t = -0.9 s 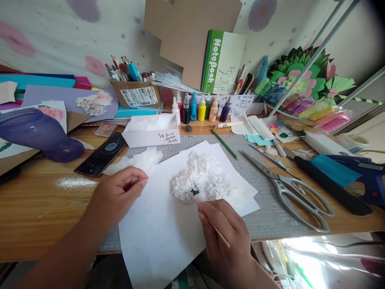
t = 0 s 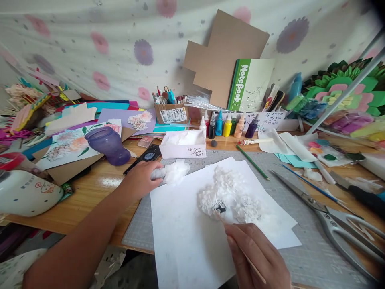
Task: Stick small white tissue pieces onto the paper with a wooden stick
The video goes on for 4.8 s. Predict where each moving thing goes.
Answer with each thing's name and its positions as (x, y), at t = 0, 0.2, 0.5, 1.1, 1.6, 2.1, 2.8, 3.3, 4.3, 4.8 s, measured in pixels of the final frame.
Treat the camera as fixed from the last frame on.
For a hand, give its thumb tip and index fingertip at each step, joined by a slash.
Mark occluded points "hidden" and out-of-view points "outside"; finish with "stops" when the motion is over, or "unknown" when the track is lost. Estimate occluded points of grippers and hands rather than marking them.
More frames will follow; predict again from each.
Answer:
thin wooden stick: (242, 249) (241, 248) (238, 246) (246, 254) (242, 238) (252, 247) (246, 246) (245, 245) (243, 245) (249, 234)
small white tissue piece: (158, 173) (158, 173) (160, 175) (220, 208) (216, 210) hidden hidden hidden hidden hidden
small white tissue piece: hidden hidden hidden hidden hidden hidden hidden (170, 170) (215, 203) (215, 198)
left hand: (160, 177)/(162, 169) (160, 173)/(161, 172) (170, 173)/(169, 177) (218, 204)/(214, 209) (214, 203)/(214, 208) (206, 199)/(204, 202) (171, 180)/(171, 172) (175, 175)/(172, 175) (214, 196)/(216, 201) (214, 192)/(211, 194)
right hand: (232, 241)/(222, 230) (232, 240)/(223, 228) (234, 242)/(223, 229) (241, 249)/(228, 238) (236, 233)/(224, 223) (242, 237)/(231, 227) (236, 238)/(227, 227) (237, 239)/(227, 229) (237, 239)/(227, 231) (246, 230)/(233, 221)

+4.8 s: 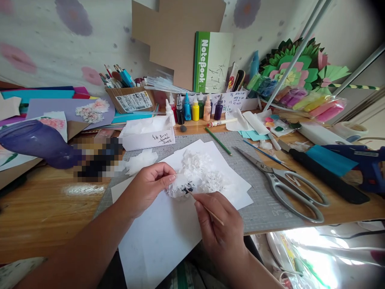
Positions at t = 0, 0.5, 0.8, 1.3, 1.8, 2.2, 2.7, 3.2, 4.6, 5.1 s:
thin wooden stick: (206, 208) (205, 202) (214, 204) (203, 205) (206, 216) (202, 214) (201, 216) (199, 220) (210, 208) (206, 215)
left hand: (176, 177)/(175, 180) (178, 179)/(176, 184) (182, 182)/(179, 188) (183, 185)/(181, 190) (179, 187)/(180, 190) (178, 187)/(183, 184) (134, 175)/(135, 167) (165, 182)/(163, 185) (164, 181)/(165, 183) (137, 173)/(138, 165)
right hand: (203, 205)/(191, 200) (199, 197)/(189, 193) (210, 201)/(199, 200) (200, 204)/(190, 199) (200, 209)/(189, 206) (198, 210)/(188, 206) (195, 214)/(185, 209) (194, 216)/(183, 212) (207, 208)/(196, 202) (200, 212)/(190, 208)

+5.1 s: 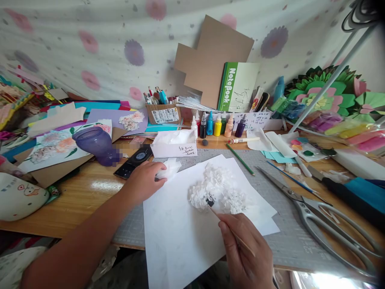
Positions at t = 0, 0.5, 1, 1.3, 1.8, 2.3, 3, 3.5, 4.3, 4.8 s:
thin wooden stick: (232, 231) (234, 232) (233, 232) (233, 232) (230, 229) (229, 231) (224, 223) (239, 228) (226, 228) (226, 227)
small white tissue piece: hidden hidden (173, 167) (171, 165) (206, 195) (207, 200) (206, 201) (202, 195) (203, 200) (197, 197)
left hand: (164, 178)/(165, 171) (164, 173)/(162, 170) (168, 166)/(172, 165) (171, 163)/(172, 166) (200, 190)/(199, 195) (203, 196)/(194, 202) (205, 196)/(196, 202) (203, 197)/(201, 199) (199, 202)/(209, 200) (196, 199)/(198, 199)
right hand: (225, 227)/(215, 221) (226, 228)/(217, 220) (226, 228)/(217, 220) (226, 228)/(218, 220) (226, 224)/(216, 216) (226, 229)/(215, 223) (221, 218)/(212, 213) (235, 225)/(224, 219) (221, 223)/(211, 215) (224, 222)/(213, 217)

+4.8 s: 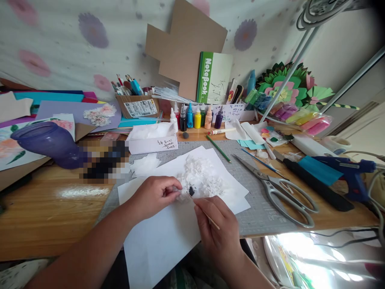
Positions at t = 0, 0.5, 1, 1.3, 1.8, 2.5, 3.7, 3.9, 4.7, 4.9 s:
thin wooden stick: (205, 214) (205, 216) (204, 216) (205, 216) (204, 220) (209, 213) (216, 225) (214, 217) (216, 216) (213, 212)
small white tissue piece: hidden hidden (142, 170) (144, 180) (183, 193) (191, 193) hidden hidden hidden hidden
small white tissue piece: hidden hidden hidden hidden hidden hidden (113, 177) (128, 172) (194, 196) (194, 195)
left hand: (178, 192)/(179, 192) (138, 178)/(142, 170) (140, 172)/(136, 177) (144, 180)/(141, 180) (178, 190)/(174, 191) (189, 189)/(189, 192) (104, 175)/(106, 178) (124, 177)/(124, 179) (193, 192)/(192, 198) (192, 192)/(192, 196)
right hand: (203, 209)/(193, 206) (199, 212)/(191, 208) (200, 212)/(191, 208) (201, 212)/(190, 208) (200, 213)/(189, 208) (208, 210)/(197, 206) (208, 221)/(201, 214) (212, 214)/(203, 214) (213, 213)/(204, 211) (210, 210)/(201, 206)

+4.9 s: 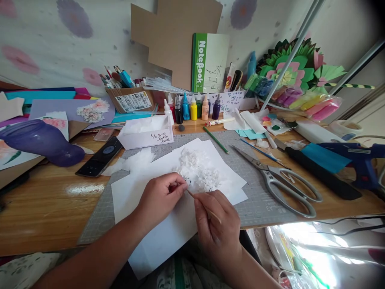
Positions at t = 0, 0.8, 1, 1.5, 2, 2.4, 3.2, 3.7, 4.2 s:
thin wooden stick: (203, 206) (211, 218) (216, 220) (205, 208) (198, 211) (213, 211) (207, 216) (207, 226) (212, 219)
left hand: (185, 185)/(185, 189) (120, 172)/(124, 166) (130, 176)/(135, 167) (134, 174)/(138, 171) (135, 174)/(137, 175) (133, 178)/(134, 178) (144, 185)/(147, 180) (153, 182)/(151, 185) (143, 177)/(144, 174)
right hand: (200, 203)/(191, 199) (206, 215)/(197, 211) (209, 215)/(200, 212) (201, 204)/(192, 204) (198, 206)/(188, 208) (208, 207)/(198, 204) (204, 213)/(196, 215) (201, 220)/(193, 219) (210, 216)/(199, 212)

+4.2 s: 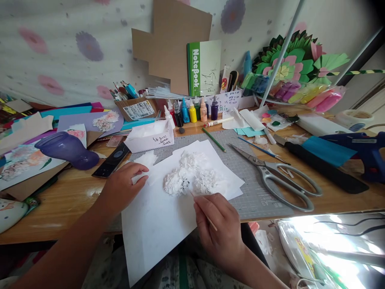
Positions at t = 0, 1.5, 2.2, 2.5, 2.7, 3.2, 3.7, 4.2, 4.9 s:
thin wooden stick: (203, 210) (195, 217) (194, 217) (195, 217) (197, 223) (196, 221) (200, 210) (198, 209) (204, 210)
small white tissue piece: hidden hidden hidden (153, 178) (176, 202) (188, 195) (187, 190) (185, 188) hidden
left hand: (146, 176)/(147, 173) (148, 179)/(151, 180) (151, 179)/(154, 181) (152, 178)/(151, 181) (167, 191)/(165, 196) (182, 188)/(185, 187) (180, 186)/(185, 187) (180, 186)/(184, 187) (175, 190)/(182, 193)
right hand: (201, 208)/(191, 204) (195, 214)/(183, 207) (193, 214)/(182, 207) (192, 215)/(183, 207) (193, 215)/(183, 208) (194, 216)/(186, 208) (198, 209)/(189, 203) stops

